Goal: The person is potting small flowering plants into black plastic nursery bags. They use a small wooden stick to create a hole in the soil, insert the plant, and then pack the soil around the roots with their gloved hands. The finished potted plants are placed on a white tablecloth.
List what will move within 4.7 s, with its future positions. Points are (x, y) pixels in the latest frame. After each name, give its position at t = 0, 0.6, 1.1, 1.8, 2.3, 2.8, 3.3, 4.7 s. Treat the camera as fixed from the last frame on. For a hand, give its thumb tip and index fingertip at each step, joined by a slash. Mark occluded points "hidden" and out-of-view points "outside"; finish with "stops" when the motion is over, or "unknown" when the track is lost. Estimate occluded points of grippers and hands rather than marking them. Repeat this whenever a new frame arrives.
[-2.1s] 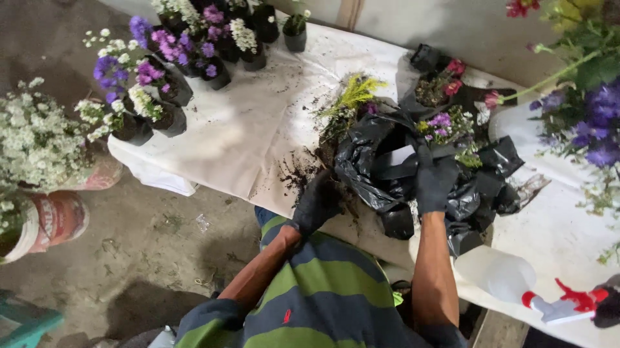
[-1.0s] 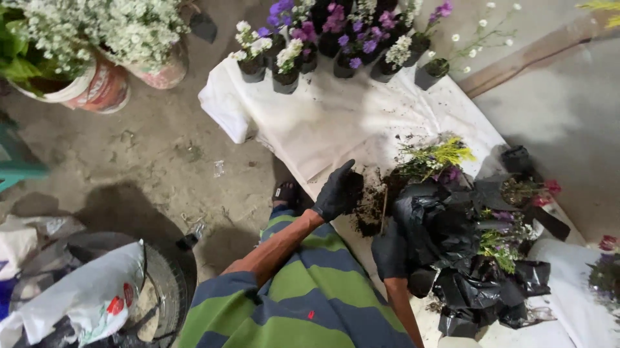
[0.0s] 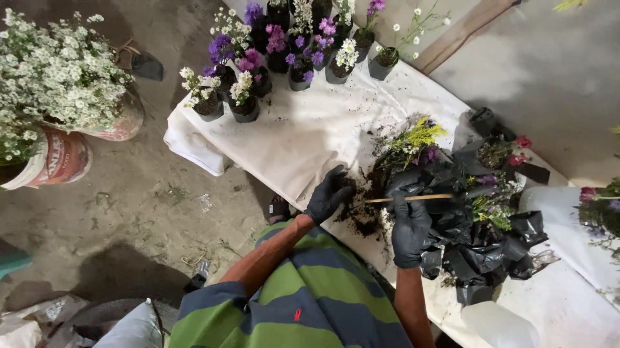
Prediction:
thin wooden stick: (408, 198) (381, 187) (371, 184) (359, 184) (373, 180) (369, 185) (364, 187) (369, 184)
left hand: (356, 192)/(347, 166) (358, 202)/(344, 164) (354, 197)/(340, 162) (363, 193)/(347, 161) (361, 202)/(346, 164) (349, 176)/(348, 166) (359, 200)/(344, 162) (360, 193)/(347, 158)
right hand: (397, 194)/(395, 198) (372, 181)/(374, 184) (357, 189)/(359, 187) (352, 185)/(354, 181) (356, 181)/(362, 177) (359, 183)/(364, 180) (351, 185)/(357, 182) (359, 181)/(369, 177)

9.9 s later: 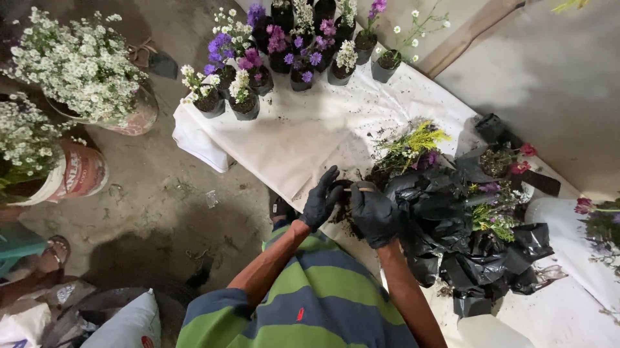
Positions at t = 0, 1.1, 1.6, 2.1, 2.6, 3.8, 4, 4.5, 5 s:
thin wooden stick: (359, 189) (358, 189) (354, 192) (351, 190) (354, 192) (371, 184) (370, 199) stops
left hand: (342, 189)/(337, 167) (342, 204)/(329, 170) (340, 205)/(333, 171) (339, 202)/(335, 170) (343, 203)/(334, 170) (331, 201)/(324, 178) (333, 182)/(333, 170) (393, 150)/(390, 148) (371, 143)/(384, 145)
right hand: (353, 182)/(359, 172) (352, 179)/(359, 169) (346, 181)/(353, 171) (349, 178)/(356, 169) (352, 177)/(360, 169) (372, 195)/(384, 191) (371, 212)/(372, 214) (384, 267)/(384, 263) (380, 274)/(382, 271)

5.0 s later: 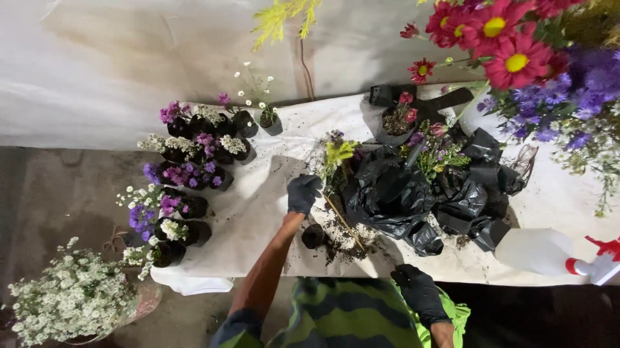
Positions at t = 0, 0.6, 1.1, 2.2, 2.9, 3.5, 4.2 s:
yellow feathery sprig: (338, 155) (353, 158) (327, 171) (266, 199) (281, 193) (279, 192) (292, 190)
yellow feathery sprig: hidden hidden hidden hidden (327, 146) (332, 136) (300, 179)
sprig of small white flowers: hidden (356, 176) (339, 188) (311, 170) (311, 170) hidden hidden
left hand: (304, 182)/(313, 176) (339, 204)/(344, 202) (322, 222)/(327, 222) (283, 241)/(285, 236) (293, 232)/(297, 231) (298, 231)/(299, 229) (306, 223)/(307, 221)
right hand: (394, 273)/(395, 269) (357, 203)/(354, 200) (342, 202)/(345, 206) (337, 166)/(344, 167) (345, 168)/(342, 153) (355, 149)/(357, 151) (302, 213)/(310, 214)

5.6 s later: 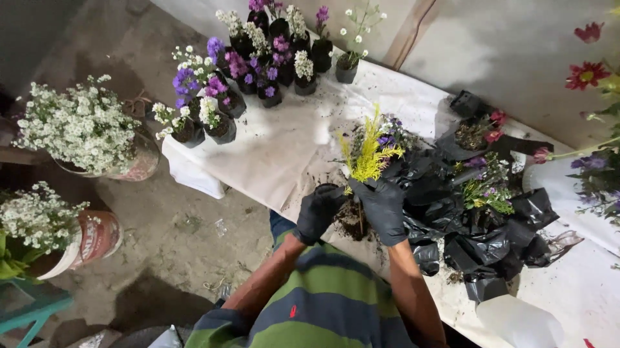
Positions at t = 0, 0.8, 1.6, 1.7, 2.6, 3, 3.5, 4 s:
black-handled trowel: hidden hidden hidden hidden (444, 183) (447, 193) stops
yellow feathery sprig: (360, 159) (332, 173) (334, 191) (333, 191) (329, 200) stops
yellow feathery sprig: (373, 155) (338, 176) (339, 193) (338, 192) (334, 201) stops
left hand: (346, 198)/(345, 191) (328, 190)/(322, 167) (332, 199)/(327, 184) (331, 198)/(327, 185) (327, 204)/(330, 190) (327, 200)/(332, 188) (329, 198)/(341, 187) (324, 200)/(336, 191)
right hand: (361, 185)/(363, 183) (334, 191)/(341, 186) (331, 200)/(335, 198) (332, 199)/(335, 198) (462, 169)/(466, 178) (478, 176)/(483, 184) (487, 185)/(489, 195) (478, 189)/(480, 193)

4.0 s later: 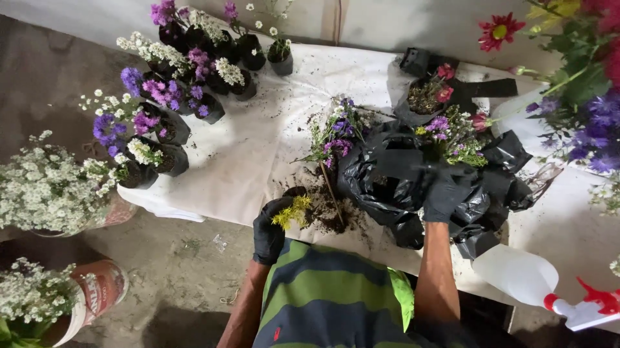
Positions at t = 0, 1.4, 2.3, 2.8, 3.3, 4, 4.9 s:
black-handled trowel: (412, 166) (318, 177) (328, 185) (326, 190) (320, 192) (324, 201) (338, 192)
yellow feathery sprig: (292, 212) (291, 209) (295, 193) (296, 195) (295, 193) (305, 200) (296, 201)
yellow feathery sprig: (295, 212) (295, 206) (299, 191) (299, 191) (295, 188) (309, 191) (300, 192)
left hand: (285, 213)/(293, 201) (287, 207)/(291, 199) (293, 206)/(282, 196) (288, 205)/(278, 195) (286, 205)/(267, 192) (288, 202)/(281, 193) (297, 217)/(273, 194)
right hand: (438, 157)/(442, 159) (329, 158)/(335, 159) (335, 173)/(340, 178) (328, 176)/(337, 181) (333, 186)/(336, 191) (338, 185)/(341, 198) (357, 184)/(360, 193)

